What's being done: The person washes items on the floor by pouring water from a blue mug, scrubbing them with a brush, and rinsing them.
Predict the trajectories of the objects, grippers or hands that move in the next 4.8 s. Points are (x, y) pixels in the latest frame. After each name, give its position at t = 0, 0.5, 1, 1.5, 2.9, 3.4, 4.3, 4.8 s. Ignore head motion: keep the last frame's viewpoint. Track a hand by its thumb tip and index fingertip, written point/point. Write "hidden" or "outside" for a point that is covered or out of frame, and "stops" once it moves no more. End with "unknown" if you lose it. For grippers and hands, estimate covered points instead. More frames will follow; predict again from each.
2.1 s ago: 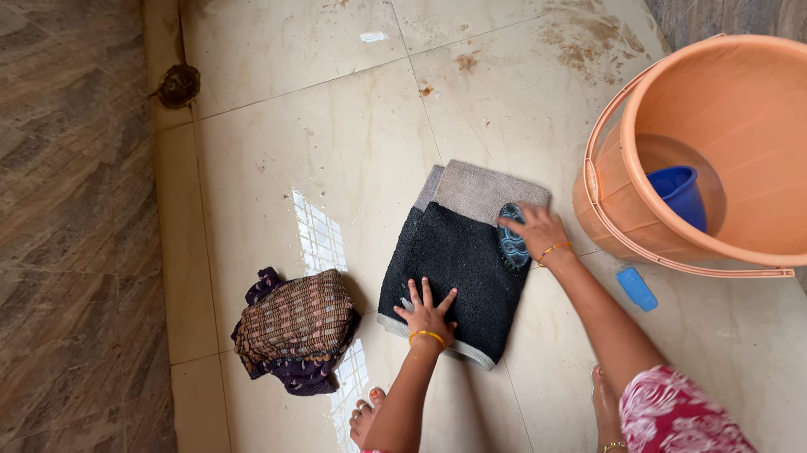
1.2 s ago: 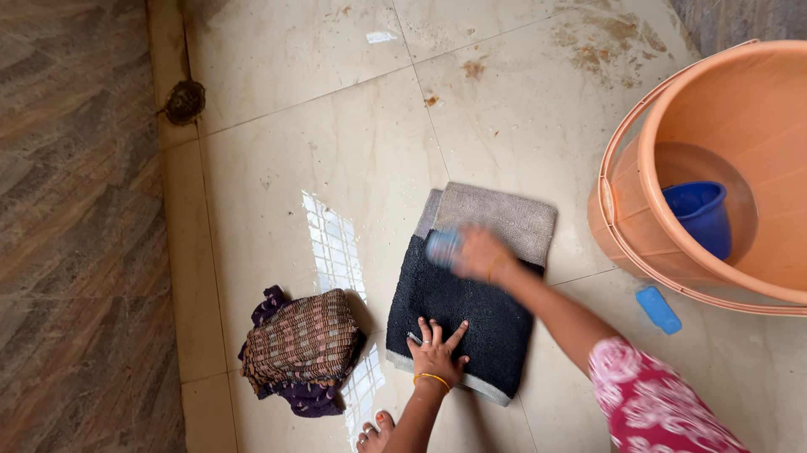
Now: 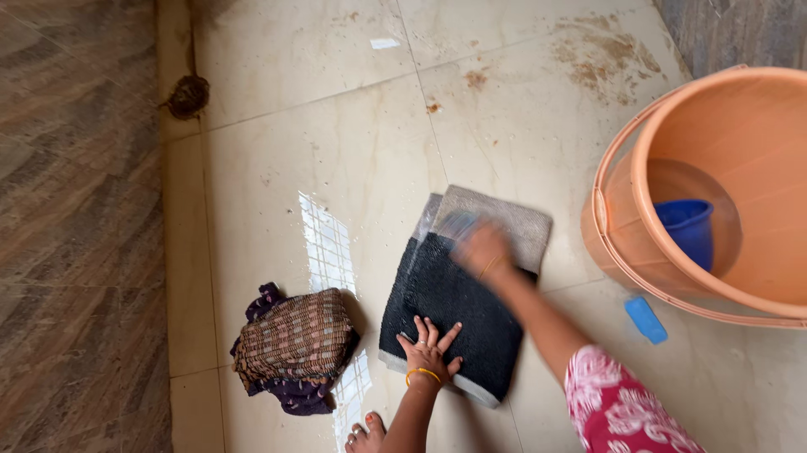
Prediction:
blue oval scrub brush: (458, 228) (467, 295) (529, 316) (566, 329) (569, 329) (556, 345) (553, 348) (573, 381)
black and grey towel: (463, 293) (463, 293) (467, 315) stops
left hand: (462, 361)/(458, 324) (461, 350)/(456, 313) (455, 343)/(448, 322) (479, 345)/(477, 321) (493, 296)/(476, 272) (504, 300)/(500, 297) (489, 286)/(484, 282) (489, 277)/(487, 274)
right hand: (458, 256)/(467, 236) (464, 315)/(460, 285) (517, 288)/(517, 270) (566, 282)/(546, 282) (578, 278)/(539, 287) (564, 289)/(523, 295) (536, 323)/(552, 293) (685, 198)/(670, 162)

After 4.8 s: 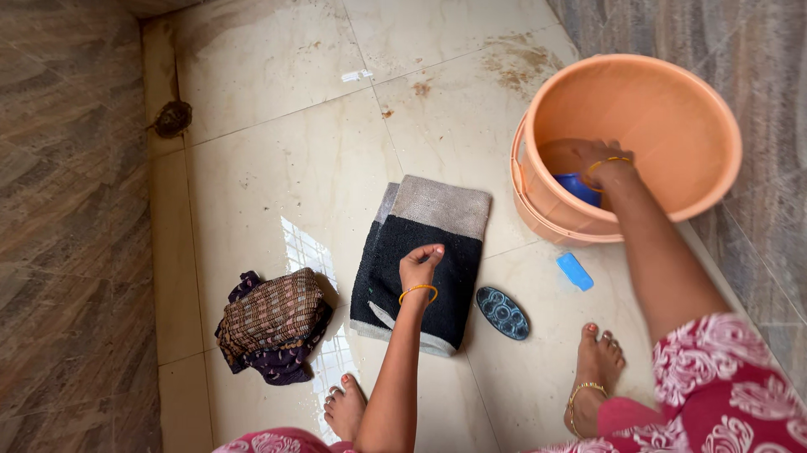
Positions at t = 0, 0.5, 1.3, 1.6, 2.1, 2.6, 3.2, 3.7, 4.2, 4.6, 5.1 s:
blue plastic mug: (579, 189) (583, 207) (538, 243) (420, 282) (447, 260) (447, 329) (478, 311) (450, 304) (496, 285) (450, 319) (474, 313)
left hand: (441, 249)/(441, 248) (423, 254)/(423, 253) (415, 245)/(414, 249) (384, 209)/(387, 220) (337, 199)/(339, 202) (426, 259)/(423, 255) (415, 298)/(370, 295) (423, 266)/(410, 260) (401, 279)/(384, 257) (425, 304)/(387, 281) (423, 297)/(396, 286)
right hand: (585, 173)/(572, 148) (556, 199)/(551, 199) (550, 218)/(526, 212) (416, 258)/(399, 253) (465, 253)/(452, 243) (454, 309)/(443, 305) (490, 300)/(474, 298) (467, 307)/(458, 300) (491, 277)/(483, 270) (450, 324)/(445, 321) (475, 308)/(466, 301)

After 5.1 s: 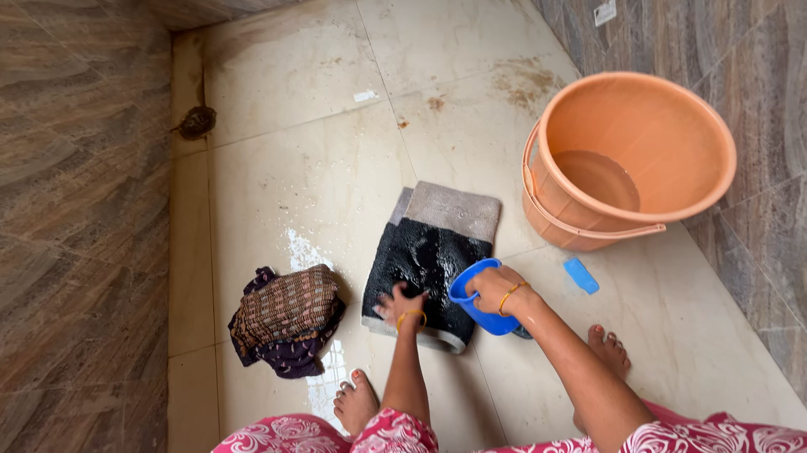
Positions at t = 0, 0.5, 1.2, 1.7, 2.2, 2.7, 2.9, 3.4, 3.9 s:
blue plastic mug: (483, 297) (463, 303) (532, 267) (511, 303) (484, 253) (501, 273) (495, 276) (479, 272) (534, 157)
black and grey towel: (435, 263) (435, 263) (438, 273) (435, 286) (432, 286) (430, 287) (434, 287) (427, 284) (434, 290)
left hand: (428, 296)/(401, 285) (417, 289)/(377, 270) (425, 295)/(424, 272) (398, 287)/(398, 285) (423, 264)/(411, 254) (403, 277)/(395, 261) (416, 288)/(418, 277) (430, 270)/(428, 263) (412, 276)/(387, 265)
right hand: (480, 300)/(471, 294) (452, 312)/(444, 310) (523, 260)/(514, 254) (496, 287)/(490, 282) (487, 271)/(480, 267) (497, 277)/(491, 272) (486, 278)/(481, 274) (444, 299)/(442, 299) (523, 182)/(526, 177)

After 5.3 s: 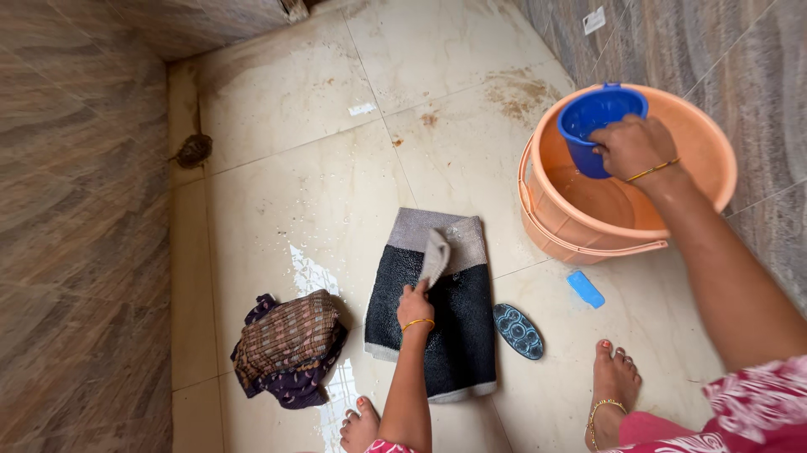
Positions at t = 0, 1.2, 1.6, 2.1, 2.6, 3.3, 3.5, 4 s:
blue plastic mug: (600, 128) (500, 302) (485, 302) (550, 251) (467, 301) (538, 249) (508, 267) (504, 271)
black and grey towel: (434, 303) (428, 306) (424, 306) (422, 297) (425, 295) (415, 302) stops
left hand: (424, 296)/(427, 281) (420, 311)/(428, 285) (436, 293)/(437, 293) (438, 240)/(449, 222) (419, 299)/(417, 298) (447, 247)/(444, 236) (428, 289)/(421, 267) (439, 270)/(441, 253)
right hand: (598, 151)/(595, 146) (504, 310)/(497, 307) (481, 314)/(474, 313) (546, 253)/(533, 244) (471, 320)/(461, 319) (531, 251)/(518, 241) (500, 281)/(489, 272) (489, 282)/(479, 271)

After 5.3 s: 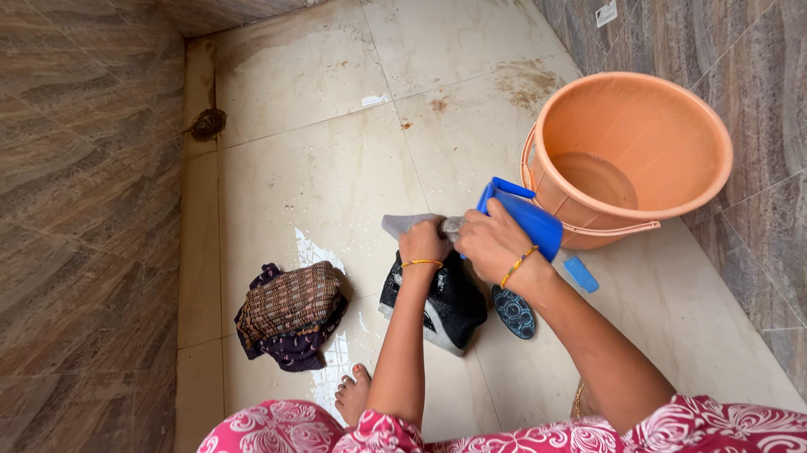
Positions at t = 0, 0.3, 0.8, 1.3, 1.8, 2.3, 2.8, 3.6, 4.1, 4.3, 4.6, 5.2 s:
blue plastic mug: (522, 220) (532, 210) (614, 144) (575, 226) (557, 178) (539, 179) (455, 253) (388, 254) (363, 256) (361, 255) (350, 249) (403, 264)
black and grey towel: (435, 287) (433, 283) (435, 283) (428, 293) (428, 289) (434, 282) (429, 305) (429, 305) (418, 288) (419, 287) (419, 235) (449, 264)
left hand: (439, 236)/(442, 224) (448, 277)/(448, 260) (451, 291)/(463, 263) (444, 299)/(462, 277) (448, 304)/(460, 273) (449, 284)/(452, 275) (430, 266)/(425, 226) (398, 285)/(392, 268) (376, 283)/(361, 272) (374, 279)/(359, 267) (361, 271)/(347, 259) (419, 297)/(423, 278)
right hand: (477, 250)/(473, 254) (502, 233)/(497, 229) (589, 151)/(597, 145) (548, 208)/(547, 211) (554, 179)/(549, 179) (542, 197)/(527, 189) (466, 255)/(458, 247) (432, 235)/(421, 235) (422, 278)/(410, 259) (443, 229)/(434, 224) (485, 163)/(479, 154) (431, 266)/(436, 255)

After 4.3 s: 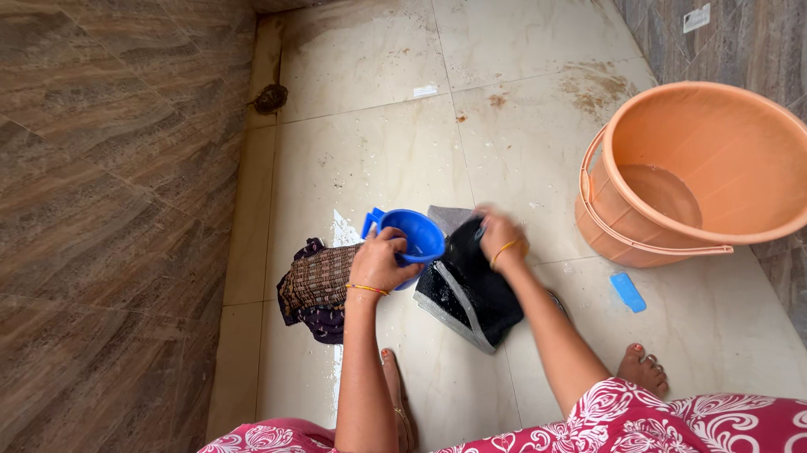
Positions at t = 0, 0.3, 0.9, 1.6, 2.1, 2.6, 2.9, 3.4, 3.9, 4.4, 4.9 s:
blue plastic mug: (409, 242) (399, 234) (450, 256) (419, 217) (436, 236) (442, 231) (456, 233) (424, 226) (430, 239) (392, 216) (391, 223)
black and grey towel: (465, 282) (490, 229) (496, 262) (514, 200) (491, 246) (507, 240) (507, 240) (484, 247) (488, 242) (474, 176) (447, 217)
left hand: (419, 267)/(406, 253) (408, 257)/(395, 244) (463, 292)/(469, 272) (432, 243)/(417, 234) (443, 266)/(446, 248) (485, 248)/(484, 243) (500, 252)/(500, 242) (438, 249)/(431, 242) (436, 267)/(432, 255) (406, 240)/(397, 230) (404, 249)/(395, 238)
right hand: (491, 225)/(482, 219) (556, 161)/(551, 151) (471, 261)/(478, 250) (586, 173)/(563, 162) (500, 237)/(495, 241) (485, 230)/(482, 224) (486, 228)/(479, 224) (490, 242)/(510, 207) (489, 236)/(507, 209) (535, 183)/(550, 167) (479, 208)/(482, 185)

